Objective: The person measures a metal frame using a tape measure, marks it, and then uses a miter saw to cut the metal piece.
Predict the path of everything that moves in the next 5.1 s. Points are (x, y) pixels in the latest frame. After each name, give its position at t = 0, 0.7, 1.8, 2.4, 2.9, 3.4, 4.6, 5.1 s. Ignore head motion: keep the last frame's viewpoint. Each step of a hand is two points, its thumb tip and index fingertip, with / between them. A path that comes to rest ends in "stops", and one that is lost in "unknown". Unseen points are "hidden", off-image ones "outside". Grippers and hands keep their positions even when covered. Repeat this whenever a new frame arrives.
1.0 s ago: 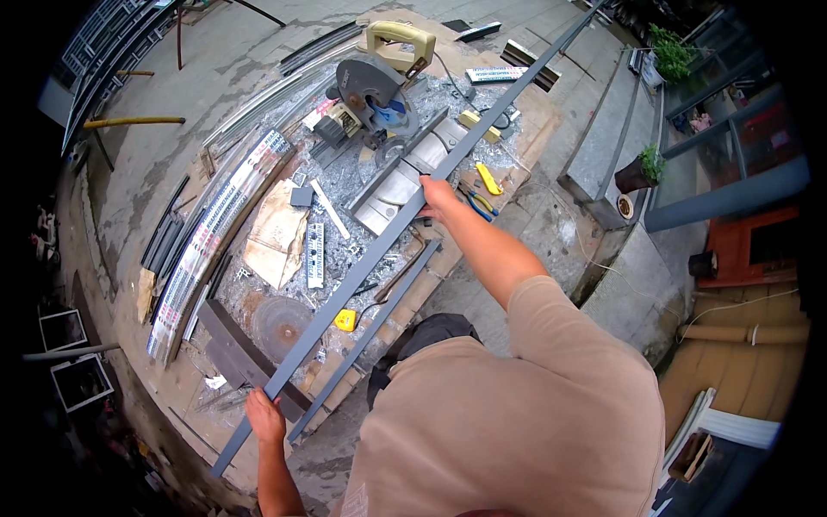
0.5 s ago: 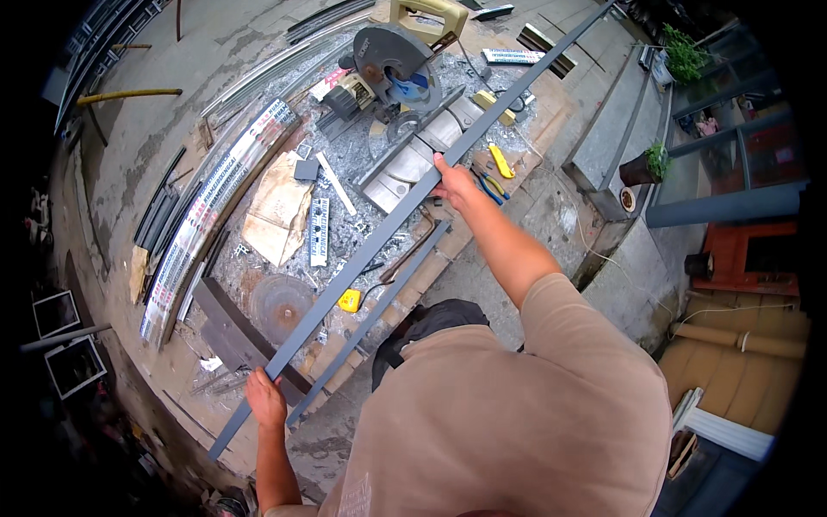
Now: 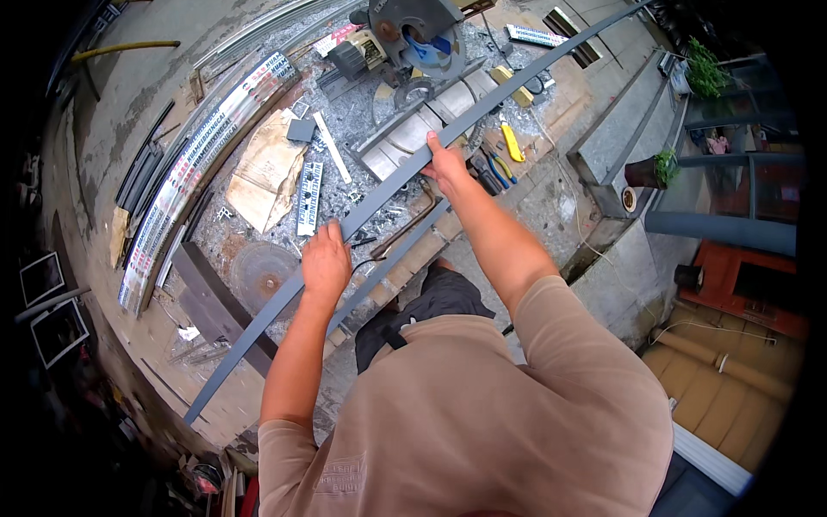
long gray metal strip: (437, 143) (433, 136) (443, 106) (445, 102) (437, 114) (434, 117) (432, 114) (422, 118)
miter saw with beige handle: (413, 23) (413, 23) (413, 23) (413, 23) (413, 23) (413, 23) (449, 34) (461, 74)
left hand: (347, 247)/(334, 227) (368, 199)/(360, 194) (335, 210)/(327, 195) (342, 207)/(335, 194) (345, 196)/(338, 188) stops
right hand: (429, 133)/(425, 144) (382, 162)/(387, 172) (513, 60)/(510, 68) (506, 54)/(504, 56) (517, 58)/(514, 61) (516, 58)/(513, 62) outside (516, 61)/(510, 38)

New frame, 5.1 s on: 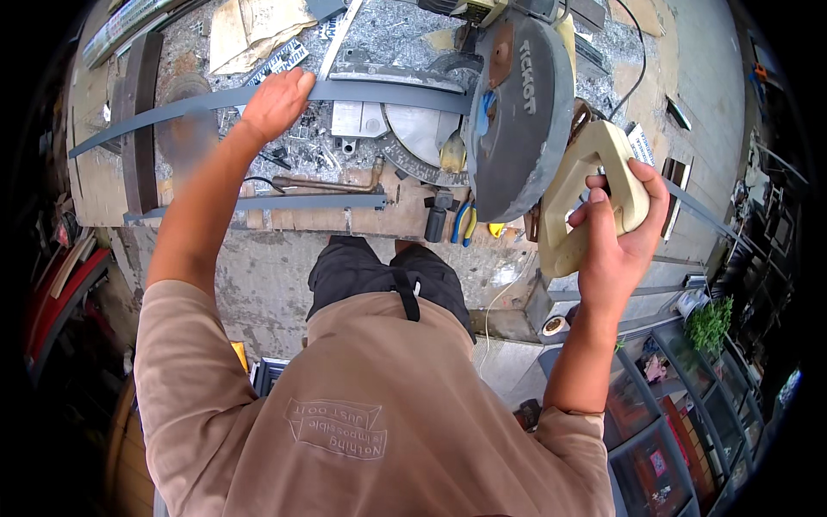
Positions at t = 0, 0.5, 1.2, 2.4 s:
right hand: (599, 193)/(629, 165) (581, 207)/(615, 181) stops

